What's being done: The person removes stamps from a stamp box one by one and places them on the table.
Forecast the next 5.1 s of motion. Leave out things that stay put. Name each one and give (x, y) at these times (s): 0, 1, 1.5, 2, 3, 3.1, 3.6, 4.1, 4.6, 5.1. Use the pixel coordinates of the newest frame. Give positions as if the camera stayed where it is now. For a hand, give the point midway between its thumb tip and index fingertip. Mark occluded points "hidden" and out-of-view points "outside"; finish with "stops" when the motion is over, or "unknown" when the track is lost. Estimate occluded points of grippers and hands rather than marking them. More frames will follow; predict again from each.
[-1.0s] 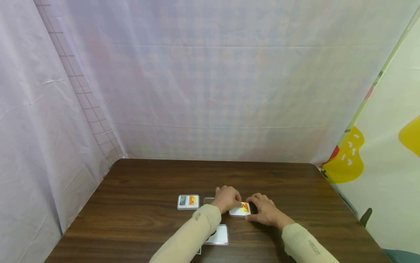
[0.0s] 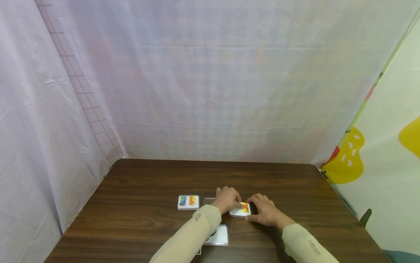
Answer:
orange and yellow stamp: (245, 207) (245, 206) (243, 199) (233, 192) (220, 189) stops
left hand: (247, 203) (247, 199) (245, 195) (234, 189) (223, 185) (224, 185) (224, 183) (223, 185) (219, 190) (218, 198)

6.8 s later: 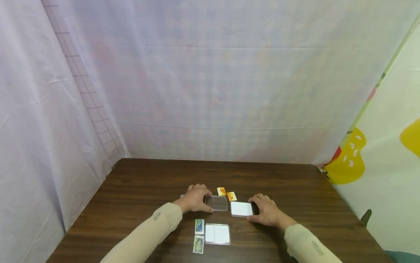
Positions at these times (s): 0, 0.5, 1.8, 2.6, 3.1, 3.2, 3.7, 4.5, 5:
clear plastic box lid: (217, 203) (219, 200) (241, 204) (242, 208) (242, 209) (242, 209) (241, 209) (242, 209) (245, 208)
left hand: (218, 202) (222, 199) (241, 202) (242, 206) (242, 207) (242, 207) (242, 207) (241, 205) (233, 200)

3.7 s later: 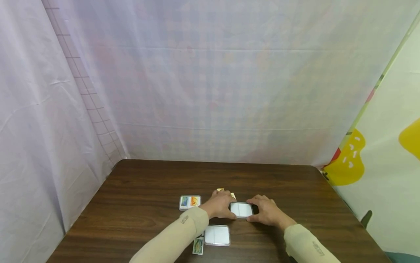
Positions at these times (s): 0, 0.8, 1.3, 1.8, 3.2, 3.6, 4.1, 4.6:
left hand: (242, 208) (240, 206) (233, 201) (225, 199) (196, 199) (191, 199) stops
right hand: (252, 208) (252, 208) (252, 205) (247, 200) (225, 201) (220, 202) (216, 201) (211, 200)

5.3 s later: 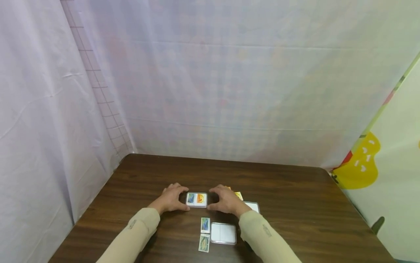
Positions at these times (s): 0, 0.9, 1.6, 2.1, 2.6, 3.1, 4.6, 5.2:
clear plastic box lid: (197, 199) (197, 198) (197, 199) (197, 198) (197, 198) (198, 198) (216, 194) (222, 200)
right hand: (215, 197) (211, 197) (209, 197) (209, 197) (209, 198) (209, 197) (227, 193) (234, 200)

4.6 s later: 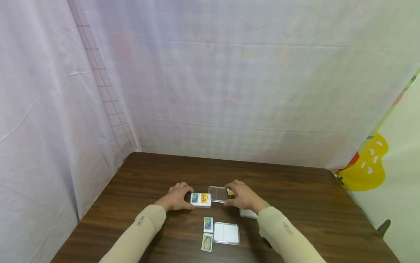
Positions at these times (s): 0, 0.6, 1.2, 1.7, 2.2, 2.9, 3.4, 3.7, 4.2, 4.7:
clear plastic box lid: (219, 194) (225, 201) (225, 203) (225, 204) stops
right hand: (230, 193) (237, 200) (236, 202) (235, 200) (232, 196) (223, 192) (219, 190) (218, 190) (215, 191) (214, 192)

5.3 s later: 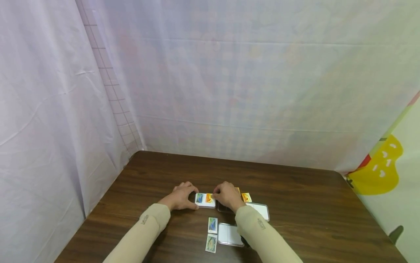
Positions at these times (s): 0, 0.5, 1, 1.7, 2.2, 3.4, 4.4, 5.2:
orange and yellow stamp: (209, 198) (210, 197) (209, 198) (209, 196) (208, 198) (201, 213) (202, 219) (202, 219)
right hand: (219, 193) (219, 193) (218, 192) (218, 190) (217, 193) (211, 208) (212, 210) (213, 203)

